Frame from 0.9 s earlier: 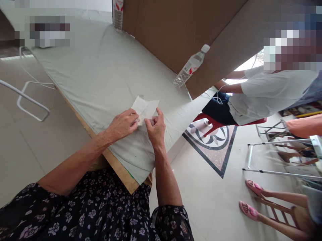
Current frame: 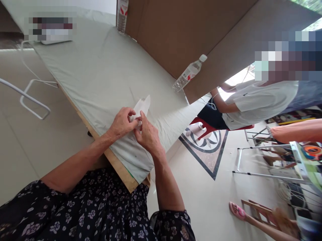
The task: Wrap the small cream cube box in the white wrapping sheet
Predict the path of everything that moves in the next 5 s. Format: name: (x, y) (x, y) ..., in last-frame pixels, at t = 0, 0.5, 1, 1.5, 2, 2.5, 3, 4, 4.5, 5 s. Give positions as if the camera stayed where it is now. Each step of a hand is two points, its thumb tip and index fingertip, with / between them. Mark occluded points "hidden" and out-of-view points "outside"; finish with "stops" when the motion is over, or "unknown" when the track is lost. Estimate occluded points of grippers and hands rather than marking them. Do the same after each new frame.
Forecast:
white wrapping sheet: (141, 110) (142, 112) (142, 110) (140, 125) (138, 120) (139, 119) (138, 119) (136, 118) (135, 117) (138, 118)
left hand: (135, 121)/(134, 116) (137, 123)/(138, 114) (138, 123)/(141, 117) (139, 125)/(139, 114) (133, 126)/(138, 114) (138, 124)/(140, 115) (139, 121)/(140, 115) (136, 117)/(136, 112) (135, 121)/(136, 109) (133, 122)/(136, 107)
right hand: (137, 129)/(138, 111) (143, 114)/(149, 108) (141, 107)/(142, 108) (140, 125)/(137, 123) (140, 121)/(139, 119) (142, 117)/(141, 118) (141, 110)/(138, 112) (137, 122)/(135, 117) (135, 124)/(136, 116) (135, 123)/(140, 110)

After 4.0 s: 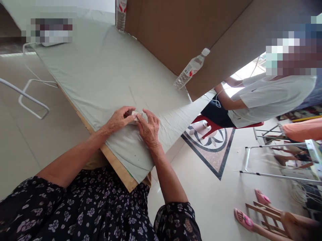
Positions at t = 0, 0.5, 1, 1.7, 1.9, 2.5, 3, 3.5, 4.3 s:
white wrapping sheet: (136, 117) (133, 114) (137, 116) (135, 116) (134, 114) (133, 115) (132, 115) (134, 113) (138, 107)
left hand: (135, 116)/(136, 110) (134, 120)/(135, 108) (132, 121)/(135, 105) (135, 118)/(135, 107) (135, 117)/(136, 107) (135, 118)/(136, 107) (135, 118)/(136, 107) (135, 123)/(138, 105) (136, 122)/(138, 110)
right hand: (136, 120)/(135, 116) (134, 123)/(135, 115) (135, 122)/(139, 109) (140, 119)/(138, 116) (140, 117)/(138, 116) (143, 114)/(140, 116) (140, 113)/(139, 117) (145, 104)/(143, 107) (155, 92)/(154, 95)

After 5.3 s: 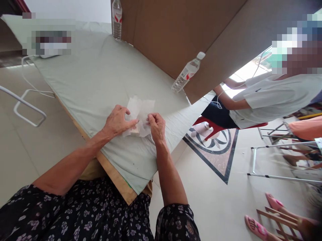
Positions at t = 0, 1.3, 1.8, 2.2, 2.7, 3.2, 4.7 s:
small cream cube box: (134, 128) (137, 118) (137, 118) (138, 118) (171, 119) (169, 117) (140, 115)
left hand: (135, 121)/(129, 116) (121, 105)/(122, 101) (132, 107)/(131, 113) (133, 128)/(136, 111) (133, 132)/(134, 113) (128, 132)/(130, 114) (134, 129)/(135, 109)
right hand: (150, 114)/(149, 118) (161, 110)/(162, 109) (141, 134)/(137, 132) (139, 125)/(140, 113) (168, 120)/(175, 113) (135, 128)/(139, 116) (139, 121)/(139, 109)

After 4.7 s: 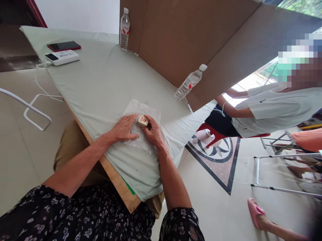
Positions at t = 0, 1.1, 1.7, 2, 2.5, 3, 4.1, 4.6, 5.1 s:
white wrapping sheet: (141, 123) (141, 123) (141, 123) (141, 123) (143, 118) (142, 117) (138, 116) stops
left hand: (137, 135)/(139, 115) (136, 136)/(138, 116) (136, 135)/(139, 116) (135, 133)/(137, 117) (139, 127)/(137, 127) (141, 121)/(139, 121) (125, 119)/(120, 112) (126, 121)/(120, 124) (127, 122)/(123, 121)
right hand: (142, 128)/(142, 116) (141, 129)/(141, 117) (142, 129)/(143, 116) (138, 150)/(139, 138) (149, 130)/(147, 132) (148, 123)/(149, 125) (136, 127)/(135, 125) stops

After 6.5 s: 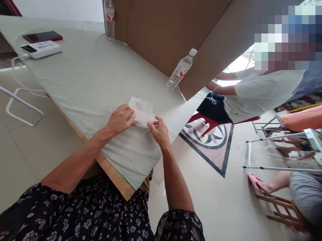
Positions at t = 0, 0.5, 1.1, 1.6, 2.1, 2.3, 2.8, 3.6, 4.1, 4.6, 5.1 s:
white wrapping sheet: (142, 112) (142, 113) (142, 110) (138, 106) (136, 105) (136, 106) (137, 108) (137, 109) (139, 108) (137, 113) (135, 121)
left hand: (133, 116)/(135, 115) (133, 118)/(136, 117) (134, 118)/(136, 118) (136, 118)/(137, 118) (134, 116)/(134, 109) (134, 117)/(134, 109) (134, 118)/(136, 107) (134, 118)/(138, 114) (134, 118)/(137, 113) (135, 117)/(136, 105) (133, 120)/(134, 116)
right hand: (149, 121)/(154, 116) (147, 120)/(155, 115) (144, 115)/(152, 107) (135, 114)/(141, 104) (135, 121)/(133, 105) (139, 120)/(137, 105) (140, 117)/(141, 107) (138, 107)/(142, 106) (135, 107)/(137, 109) (136, 114)/(137, 114) (135, 129)/(135, 120)

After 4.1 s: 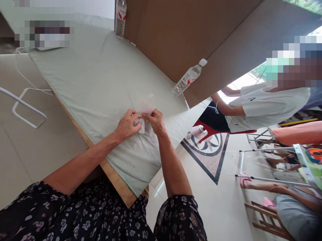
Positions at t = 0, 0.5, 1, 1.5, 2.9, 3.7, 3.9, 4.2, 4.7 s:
white wrapping sheet: (144, 113) (143, 117) (139, 126) (138, 124) (138, 122) (140, 122) (139, 122) (138, 122) (136, 122)
left hand: (139, 123)/(142, 117) (140, 122)/(141, 109) (138, 125)/(139, 120) (137, 126)/(138, 123) (142, 123)/(141, 112) (138, 123)/(140, 111) (139, 121)/(140, 111) (139, 120)/(140, 111) (136, 118)/(137, 110)
right hand: (142, 112)/(143, 113) (142, 119)/(142, 119) (139, 133)/(139, 124) (142, 122)/(144, 128) (138, 125)/(147, 109) (144, 110)/(145, 107) (144, 111)/(146, 106) (143, 118)/(141, 114) (137, 131)/(133, 121)

